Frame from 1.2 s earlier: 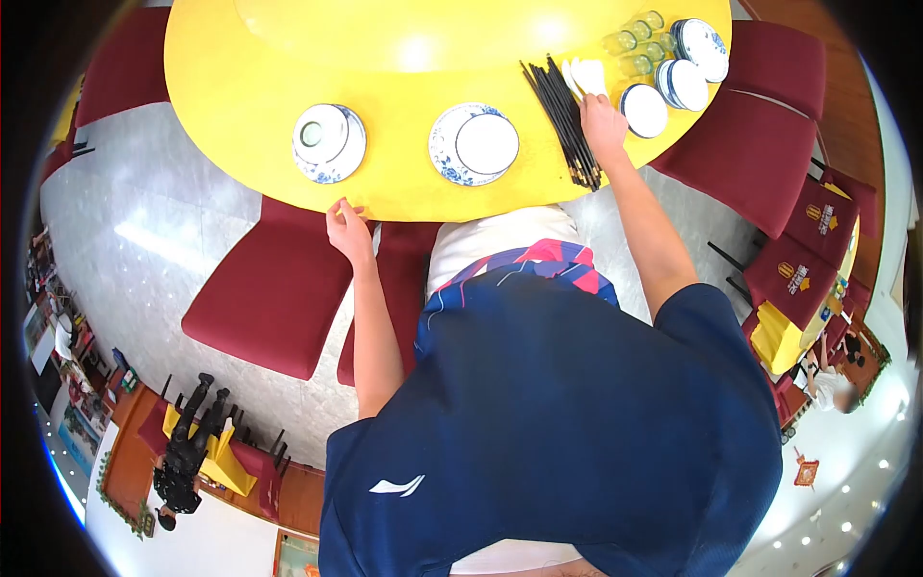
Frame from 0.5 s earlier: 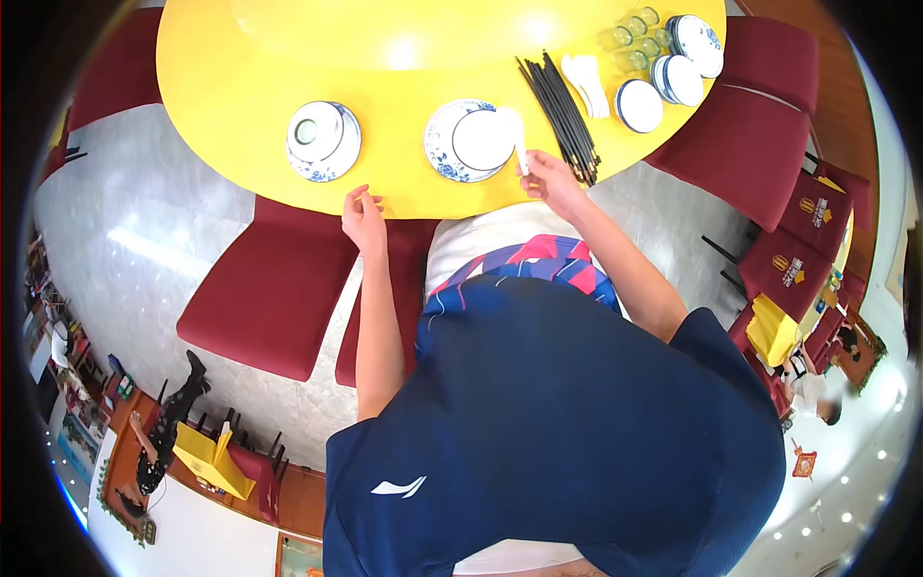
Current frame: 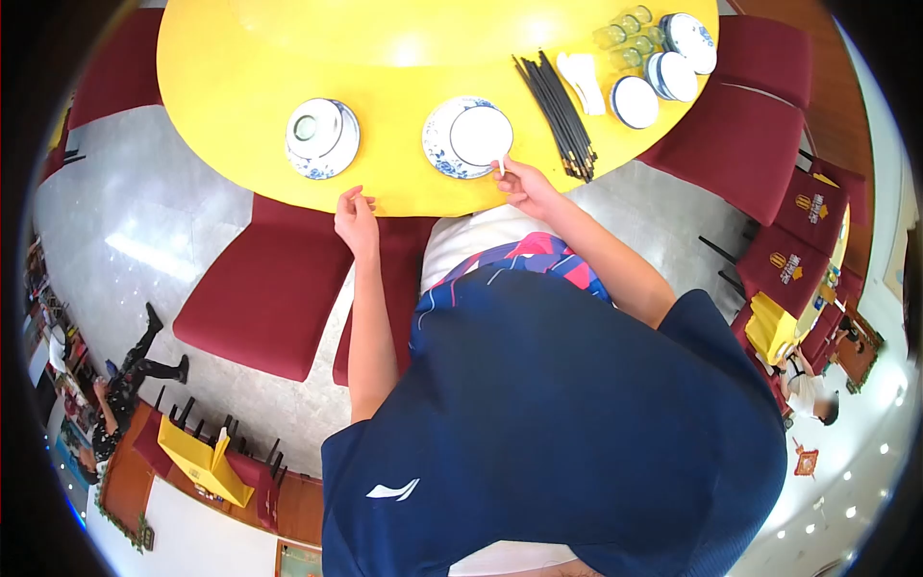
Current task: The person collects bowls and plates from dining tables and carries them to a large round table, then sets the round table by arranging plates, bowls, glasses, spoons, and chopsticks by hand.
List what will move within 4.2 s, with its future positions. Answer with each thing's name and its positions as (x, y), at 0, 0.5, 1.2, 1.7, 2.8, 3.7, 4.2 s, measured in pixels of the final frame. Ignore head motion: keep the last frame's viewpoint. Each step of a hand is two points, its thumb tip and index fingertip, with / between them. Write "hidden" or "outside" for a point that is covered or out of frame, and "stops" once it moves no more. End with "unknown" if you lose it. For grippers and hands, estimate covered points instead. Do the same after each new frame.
white ceramic spoon: (499, 150) (481, 145) stops
left hand: (359, 194)/(362, 189) (373, 198)/(377, 192) (490, 202)/(495, 195) (627, 207)/(629, 210) (668, 108)/(672, 122) (675, 115)/(677, 123) (726, 125)/(725, 137)
right hand: (507, 158)/(494, 165) (563, 178)/(538, 195) (655, 202)/(637, 206) (698, 212)/(685, 214) (713, 56)/(714, 59) (689, 41)/(685, 44) (700, 37)/(695, 38)

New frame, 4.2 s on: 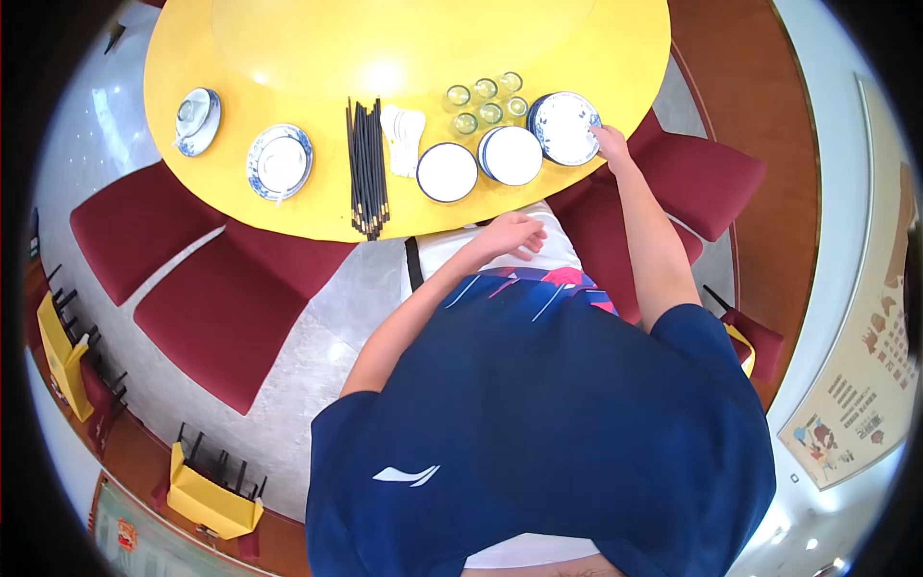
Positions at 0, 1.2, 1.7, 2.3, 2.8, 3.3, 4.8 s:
stack of blue-and-white floral plates: (565, 127) (562, 127) (569, 132) (608, 60) (614, 58) (623, 58) (628, 18)
left hand: (541, 221)/(541, 237) (568, 146)/(561, 147) (570, 161)/(565, 160) (591, 78)/(584, 77) (606, 71)/(593, 73) (611, 68)/(602, 71) (624, 20)/(610, 13)
right hand: (589, 127)/(588, 128) (584, 113)/(581, 98) (598, 120)/(597, 104) (634, 62)/(637, 53) (635, 62)/(635, 55) (645, 66)/(648, 59) (647, 34)/(647, 37)

